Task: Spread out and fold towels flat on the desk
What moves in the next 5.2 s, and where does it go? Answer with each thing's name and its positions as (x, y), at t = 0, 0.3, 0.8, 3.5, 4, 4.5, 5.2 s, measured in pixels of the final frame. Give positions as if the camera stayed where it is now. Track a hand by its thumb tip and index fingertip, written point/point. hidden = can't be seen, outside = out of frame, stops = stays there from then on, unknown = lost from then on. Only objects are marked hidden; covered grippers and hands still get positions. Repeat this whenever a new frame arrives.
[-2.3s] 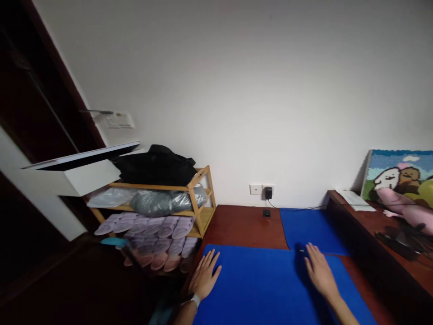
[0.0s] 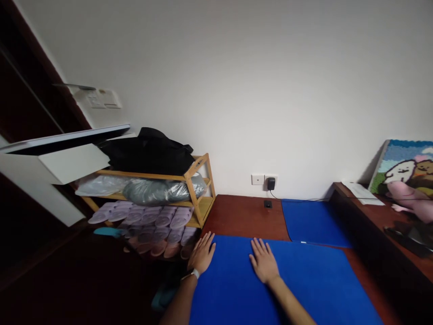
blue towel: (281, 283) (281, 283) (281, 283) (223, 281) (223, 280) (222, 289) outside
right hand: (251, 255)/(252, 241) (323, 261)/(322, 248) (342, 262)/(341, 249) (207, 244)/(204, 244) (206, 245)/(206, 242) (213, 239)/(213, 239) (337, 239)/(311, 223)

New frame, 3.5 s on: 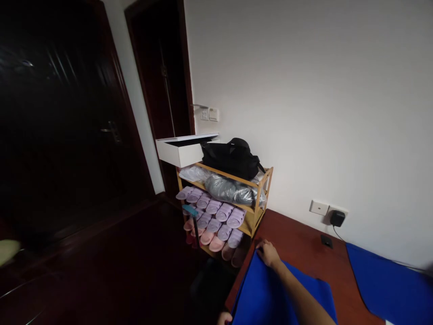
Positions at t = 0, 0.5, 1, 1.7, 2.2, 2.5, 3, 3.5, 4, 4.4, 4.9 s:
blue towel: (277, 300) (277, 298) (285, 303) outside hidden hidden hidden outside outside outside outside
right hand: (260, 252)/(256, 249) (258, 252)/(258, 248) (277, 249)/(275, 249) outside unknown

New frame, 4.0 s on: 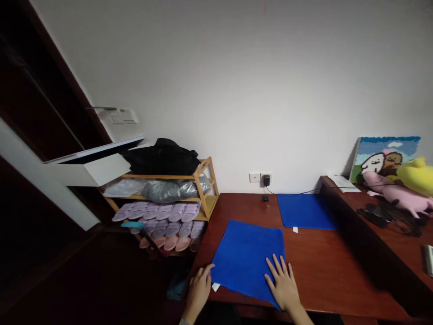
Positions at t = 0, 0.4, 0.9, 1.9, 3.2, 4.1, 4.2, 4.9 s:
blue towel: (250, 259) (250, 259) (252, 256) (251, 250) stops
left hand: (207, 274)/(214, 266) (210, 284)/(216, 277) (249, 272)/(252, 256) (264, 240)/(262, 228) (267, 229)/(265, 222) (242, 232)/(239, 221) (248, 238)/(247, 226) (227, 226)/(228, 221)
right hand: (266, 275)/(267, 258) (272, 281)/(270, 262) (272, 247)/(271, 236) (271, 237)/(274, 228) (272, 235)/(274, 226) (273, 237)/(277, 228) (272, 236)/(276, 227) (273, 233)/(276, 224)

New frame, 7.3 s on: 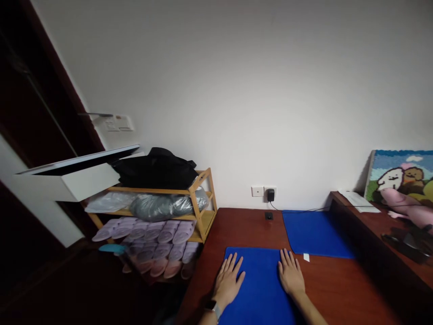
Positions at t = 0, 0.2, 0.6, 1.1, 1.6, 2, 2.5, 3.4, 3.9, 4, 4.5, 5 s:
left hand: (243, 274)/(242, 258) (243, 274)/(241, 257) (276, 265)/(275, 251) (258, 258)/(255, 246) (237, 254)/(234, 242) (286, 272)/(285, 259) (238, 257)/(233, 245) (288, 287)/(287, 268) (234, 284)/(230, 267) (230, 284)/(227, 269) (238, 284)/(240, 273) (258, 302)/(251, 280)
right hand: (279, 264)/(281, 252) (281, 264)/(284, 252) (283, 264)/(285, 252) (284, 264)/(287, 252) (284, 262)/(287, 251) (284, 266)/(285, 253) (284, 264)/(287, 252) (286, 287)/(284, 271) (285, 281)/(289, 266) (285, 281)/(290, 266) (291, 306)/(294, 287) (291, 307)/(295, 287)

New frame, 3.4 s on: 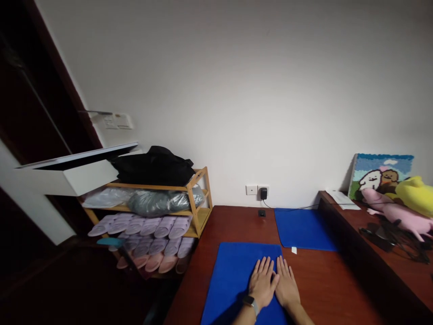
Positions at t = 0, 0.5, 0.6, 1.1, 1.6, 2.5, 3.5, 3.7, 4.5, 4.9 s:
left hand: (276, 274)/(275, 258) (227, 272)/(224, 258) (223, 272)/(220, 260) (231, 271)/(232, 262) (248, 287)/(243, 269) (289, 315)/(285, 289) (235, 315)/(233, 288) (282, 313)/(279, 285) (224, 282)/(220, 265) (222, 284)/(219, 265)
right hand: (274, 275)/(273, 261) (273, 269)/(278, 257) (274, 269)/(278, 257) (277, 290)/(281, 274) (277, 291)/(282, 274) (280, 313)/(279, 288) (280, 311)/(283, 291) (282, 314)/(282, 292) (276, 289)/(280, 272) (274, 273)/(279, 260)

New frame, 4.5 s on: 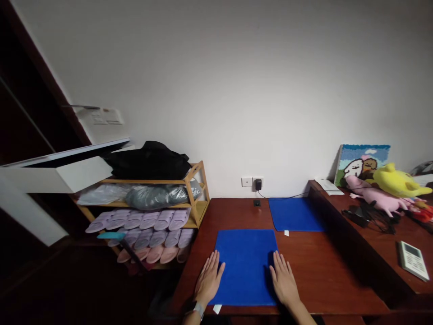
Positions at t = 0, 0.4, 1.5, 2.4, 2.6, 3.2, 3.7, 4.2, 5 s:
left hand: (224, 266)/(219, 251) (222, 267)/(219, 251) (221, 245)/(218, 237) (241, 248)/(238, 234) (270, 244)/(268, 231) (227, 233)/(224, 225) (275, 235)/(272, 226) (232, 232)/(228, 224) (254, 235)/(250, 224)
right hand: (270, 267)/(274, 253) (269, 254)/(273, 243) (268, 255)/(272, 244) (266, 241)/(270, 232) (267, 245)/(268, 234) (265, 241)/(269, 233) (265, 247)/(265, 235) (265, 240)/(269, 232) (266, 239)/(269, 231)

